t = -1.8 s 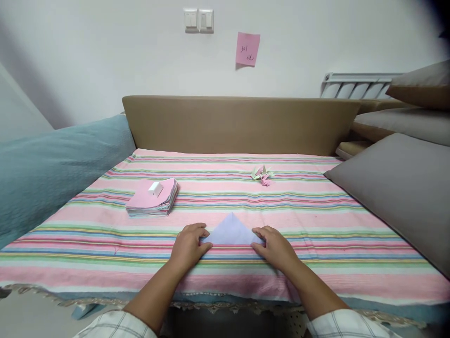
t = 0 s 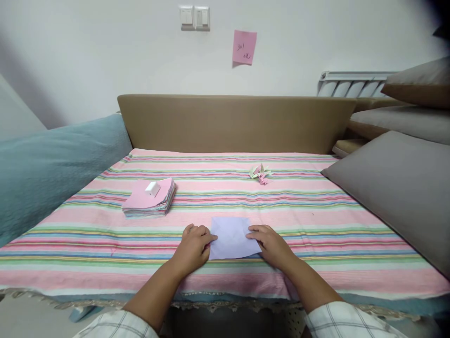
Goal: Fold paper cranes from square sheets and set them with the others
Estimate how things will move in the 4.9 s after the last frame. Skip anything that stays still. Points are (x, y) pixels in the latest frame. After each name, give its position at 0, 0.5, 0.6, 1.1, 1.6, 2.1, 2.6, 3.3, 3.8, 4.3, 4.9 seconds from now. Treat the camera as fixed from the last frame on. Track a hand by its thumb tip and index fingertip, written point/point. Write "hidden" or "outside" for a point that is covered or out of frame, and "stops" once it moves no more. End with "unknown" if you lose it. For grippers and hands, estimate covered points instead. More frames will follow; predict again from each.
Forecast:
lavender square origami paper: (232, 238) (231, 229) (230, 228) (230, 232) (232, 231) (232, 232) (232, 231) (232, 232) (229, 233) (231, 232) (235, 233)
left hand: (206, 247)/(219, 239) (215, 236)/(208, 243) (215, 235)/(208, 242) (214, 239)/(208, 237) (223, 251)/(236, 244) (228, 261)/(235, 244) (227, 262)/(236, 244) (226, 260)/(236, 244) (205, 254)/(210, 250) (212, 244)/(210, 235) (218, 252)/(221, 254)
right hand: (258, 241)/(244, 237) (247, 232)/(251, 241) (247, 231)/(252, 241) (246, 234)/(253, 243) (246, 235)/(252, 242) (246, 234)/(252, 242) (241, 245)/(236, 243) (255, 244)/(252, 248) (255, 243)/(253, 249) (253, 240)/(251, 226) (253, 237)/(247, 223)

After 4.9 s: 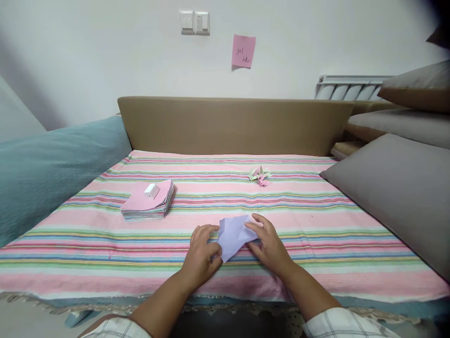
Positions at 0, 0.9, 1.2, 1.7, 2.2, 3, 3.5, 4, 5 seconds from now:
left hand: (217, 255)/(220, 257) (206, 245)/(209, 246) (210, 241)/(206, 245) (212, 239)/(221, 231) (231, 239)/(230, 237) (233, 241)/(235, 226) (232, 241)/(235, 226) (233, 249)/(245, 242) (211, 245)/(216, 241)
right hand: (252, 239)/(246, 225) (253, 248)/(247, 246) (250, 237)/(252, 245) (248, 236)/(255, 245) (249, 237)/(257, 245) (259, 238)/(248, 233) (249, 251)/(238, 246) (260, 247)/(254, 249) (255, 246)/(251, 246)

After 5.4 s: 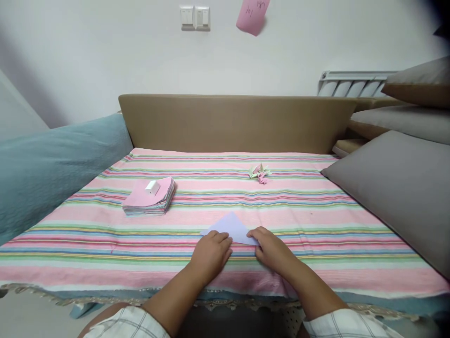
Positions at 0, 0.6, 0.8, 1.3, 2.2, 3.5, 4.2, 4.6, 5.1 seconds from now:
lavender square origami paper: (231, 228) (231, 240) (230, 241) (226, 233) (228, 233) (227, 234) (227, 233) (224, 231) (228, 246)
left hand: (231, 249)/(233, 241) (224, 247)/(229, 243) (222, 246)/(228, 244) (225, 240)/(215, 246) (220, 239)/(225, 223) (221, 242)/(223, 224) (220, 241)/(216, 216) (217, 244)/(219, 238) (219, 254)/(224, 238)
right hand: (260, 248)/(246, 237) (246, 258)/(243, 248) (245, 247)/(239, 240) (240, 237)/(243, 242) (237, 235)/(244, 241) (241, 253)/(237, 241) (242, 241)/(240, 232) (242, 240)/(239, 240) (243, 229)/(242, 222)

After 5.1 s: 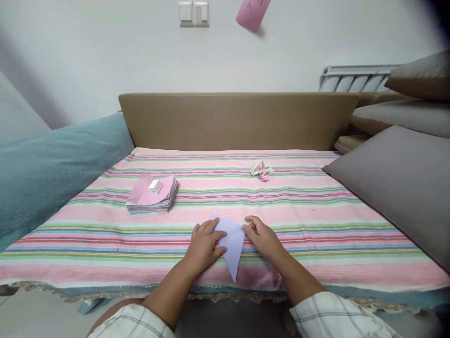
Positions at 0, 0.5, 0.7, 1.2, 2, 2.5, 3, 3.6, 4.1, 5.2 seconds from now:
lavender square origami paper: (231, 242) (234, 243) (234, 243) (236, 235) (232, 230) (235, 228) (231, 229) (230, 227) (234, 221) (231, 225)
left hand: (223, 250)/(227, 235) (224, 249)/(226, 218) (224, 248)/(229, 218) (215, 235)/(221, 237) (218, 242)/(211, 246) (229, 245)/(240, 237) (207, 247)/(217, 247) (209, 245)/(209, 242) (212, 223)/(206, 226) (226, 238)/(225, 223)
right hand: (246, 226)/(244, 219) (243, 226)/(238, 228) (244, 225)/(236, 230) (254, 220)/(247, 220) (253, 230)/(255, 238) (251, 229)/(258, 236) (252, 231)/(257, 237) (253, 232)/(254, 232) (259, 216)/(259, 213) (234, 237)/(229, 227)

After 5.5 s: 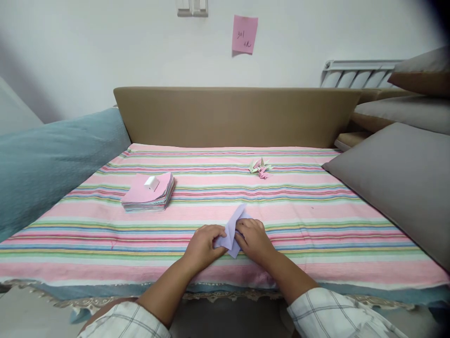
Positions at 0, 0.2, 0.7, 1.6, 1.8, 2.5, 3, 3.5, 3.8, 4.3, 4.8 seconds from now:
lavender square origami paper: (232, 229) (235, 231) (231, 231) (228, 232) (231, 233) (230, 235) (230, 236) (231, 238) (231, 240) stops
left hand: (223, 249)/(227, 238) (228, 261)/(228, 245) (220, 243)/(227, 242) (220, 239)/(218, 235) (219, 239)/(219, 231) (219, 240)/(220, 227) (220, 240)/(224, 224) (219, 240)/(228, 225) (219, 242)/(230, 227) (218, 250)/(235, 235) (220, 251)/(238, 242)
right hand: (236, 233)/(232, 230) (240, 235)/(236, 234) (235, 234)/(230, 231) (233, 236)/(231, 228) (242, 225)/(246, 206) (239, 234)/(234, 214) (242, 243)/(232, 223) (240, 234)/(233, 235) (241, 239)/(234, 238) (243, 237)/(238, 236) (241, 239)/(238, 234)

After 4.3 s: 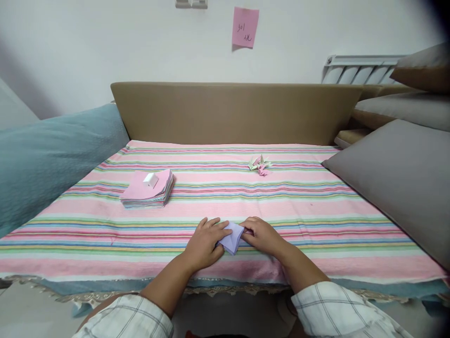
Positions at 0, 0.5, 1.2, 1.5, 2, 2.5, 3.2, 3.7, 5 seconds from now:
left hand: (217, 246)/(234, 232) (219, 247)/(237, 238) (226, 241)/(226, 235) (224, 238)/(230, 225) (222, 237)/(227, 223) (225, 237)/(235, 231) (221, 238)/(230, 230) (212, 242)/(220, 235) (206, 246)/(215, 245)
right hand: (241, 233)/(237, 232) (240, 235)/(237, 231) (238, 232)/(236, 230) (237, 232)/(231, 224) (241, 232)/(232, 228) (250, 232)/(243, 237) (239, 250)/(229, 252) (248, 253)/(243, 262) (249, 245)/(238, 249)

